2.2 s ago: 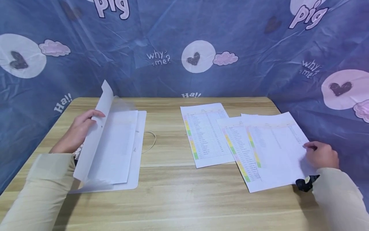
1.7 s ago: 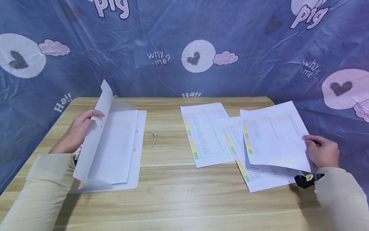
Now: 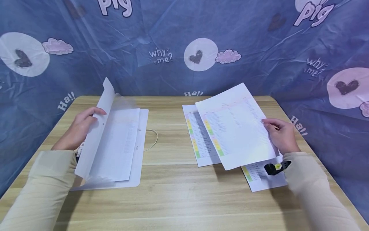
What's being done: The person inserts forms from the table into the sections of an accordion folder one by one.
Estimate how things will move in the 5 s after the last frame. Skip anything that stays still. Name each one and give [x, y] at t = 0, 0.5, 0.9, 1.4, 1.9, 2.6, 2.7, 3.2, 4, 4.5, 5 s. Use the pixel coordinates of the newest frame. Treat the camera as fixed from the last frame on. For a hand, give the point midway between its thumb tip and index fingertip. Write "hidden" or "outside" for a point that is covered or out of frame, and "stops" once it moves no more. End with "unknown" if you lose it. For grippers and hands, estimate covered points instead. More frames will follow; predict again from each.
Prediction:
printed form with colored margin: [235, 127] [221, 127] [214, 128] [204, 127] [194, 127] [183, 130] [180, 129] [171, 129] [159, 133] stops
right hand: [270, 121] [255, 120] [246, 120] [234, 118] [224, 118] [211, 118] [209, 118] [200, 117] [187, 120] [185, 121] [182, 124]

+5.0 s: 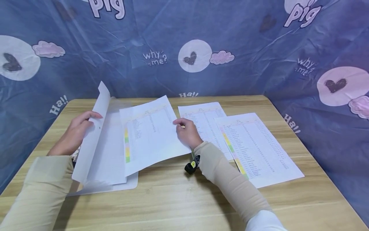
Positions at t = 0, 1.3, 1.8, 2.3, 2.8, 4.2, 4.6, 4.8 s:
printed form with colored margin: [152, 135] [137, 139] [132, 141] [127, 141] [121, 142] [113, 143] stops
right hand: [178, 125] [160, 131] [156, 132] [151, 135] [145, 137] [133, 141] [129, 142] [128, 142]

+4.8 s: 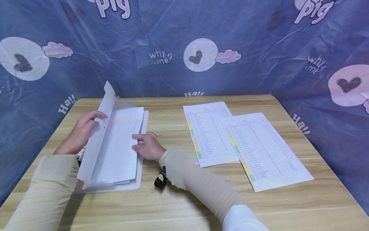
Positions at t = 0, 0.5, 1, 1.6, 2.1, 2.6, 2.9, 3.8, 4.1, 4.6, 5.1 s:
right hand: [133, 141] [135, 134] [140, 132] [139, 135] [137, 137] [147, 132] [166, 132] [212, 131] [223, 132] [239, 135] [260, 138]

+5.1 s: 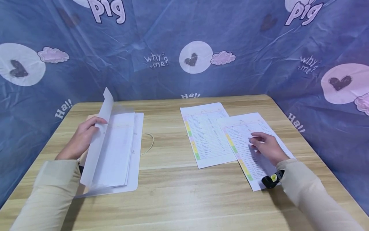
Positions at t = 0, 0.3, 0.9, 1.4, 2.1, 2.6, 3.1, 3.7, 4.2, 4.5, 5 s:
printed form with colored margin: [257, 151] [257, 151] [257, 151] [259, 148] [259, 149] [258, 149] [257, 149] [256, 149] [253, 143] [249, 138] [244, 131]
right hand: [256, 138] [266, 139] [282, 141] [290, 145] [290, 147] [289, 148] [288, 148] [287, 146] [285, 139] [284, 135] [282, 127]

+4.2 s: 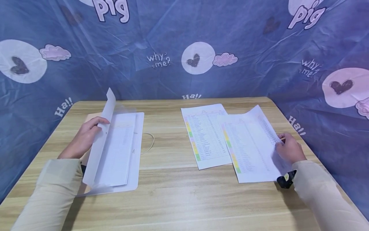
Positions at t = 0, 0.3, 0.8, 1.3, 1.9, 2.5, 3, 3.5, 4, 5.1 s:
printed form with colored margin: [255, 146] [252, 141] [247, 134] [239, 128] [229, 127] [214, 128] [200, 130] [192, 130] [184, 132] [168, 140]
right hand: [285, 142] [284, 137] [283, 130] [275, 125] [263, 123] [247, 121] [231, 120] [221, 120] [212, 120] [195, 124]

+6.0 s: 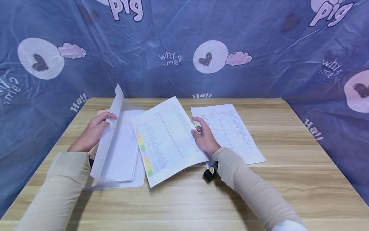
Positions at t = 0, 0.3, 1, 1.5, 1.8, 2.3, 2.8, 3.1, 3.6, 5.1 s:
printed form with colored margin: [168, 141] [167, 140] [164, 137] [164, 136] [162, 136] [159, 136] [154, 137] [151, 137] [147, 138] [140, 139]
right hand: [195, 124] [195, 124] [192, 125] [190, 126] [189, 126] [185, 127] [180, 129] [176, 130] [171, 132] [165, 133]

